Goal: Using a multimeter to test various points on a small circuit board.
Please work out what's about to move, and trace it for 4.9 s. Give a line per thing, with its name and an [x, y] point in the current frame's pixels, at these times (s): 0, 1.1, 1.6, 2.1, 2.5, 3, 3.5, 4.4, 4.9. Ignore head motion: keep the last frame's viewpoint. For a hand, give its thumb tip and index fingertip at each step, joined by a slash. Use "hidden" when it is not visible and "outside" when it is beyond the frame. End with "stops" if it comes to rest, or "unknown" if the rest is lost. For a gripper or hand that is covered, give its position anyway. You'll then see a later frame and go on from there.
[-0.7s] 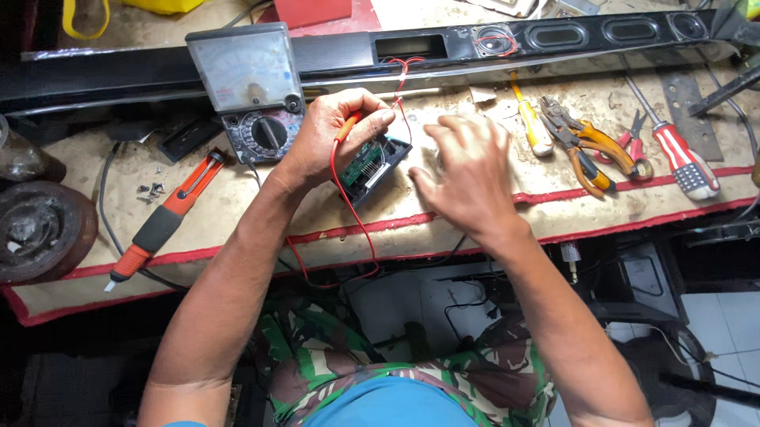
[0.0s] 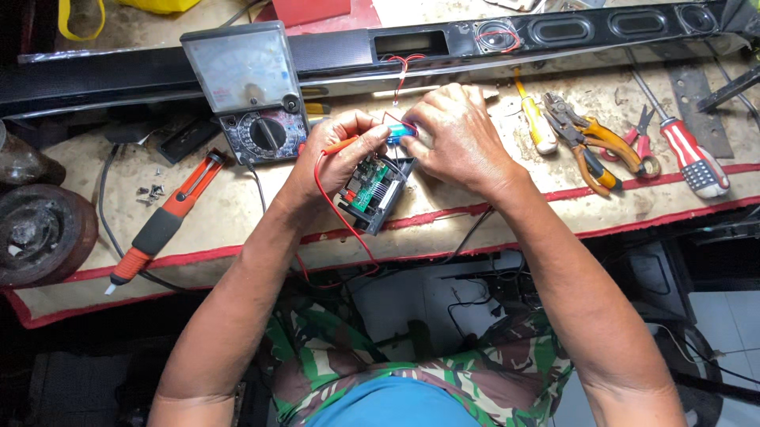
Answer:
small green circuit board on black panel: [374, 192] [388, 200] [387, 191] [387, 191] [376, 197] [390, 180] [398, 177] stops
red multimeter probe: [342, 145] [363, 160] [298, 214] [296, 255] [346, 266] [377, 266] [383, 262] [389, 266] [390, 266]
black multimeter probe: hidden [488, 147] [488, 147] [488, 147] [489, 140] [492, 150] [526, 133] [526, 133] [530, 143]
left hand: [387, 132]/[390, 135] [403, 147]/[403, 142] [325, 170]/[334, 157] [323, 221]/[329, 209] [372, 232]/[358, 211] [382, 219]/[385, 211] [387, 216]/[394, 206] [386, 220]/[400, 209] [386, 220]/[399, 209]
right hand: [404, 142]/[409, 123] [418, 190]/[416, 182] [443, 274]/[436, 275] [514, 231]/[532, 205] [490, 164]/[499, 142] [498, 166]/[505, 150] [541, 157]/[543, 144] [535, 163]/[533, 150] [555, 168]/[539, 155]

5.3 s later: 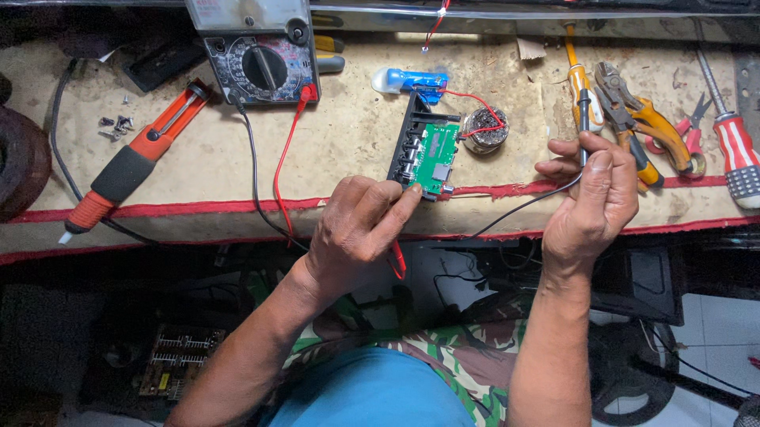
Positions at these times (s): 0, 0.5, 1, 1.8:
small green circuit board on black panel: [429, 151] [431, 153] [431, 153] [407, 147]
left hand: [397, 202]/[416, 187] [400, 201]/[419, 189] [401, 201]/[419, 190] [396, 197]/[399, 183]

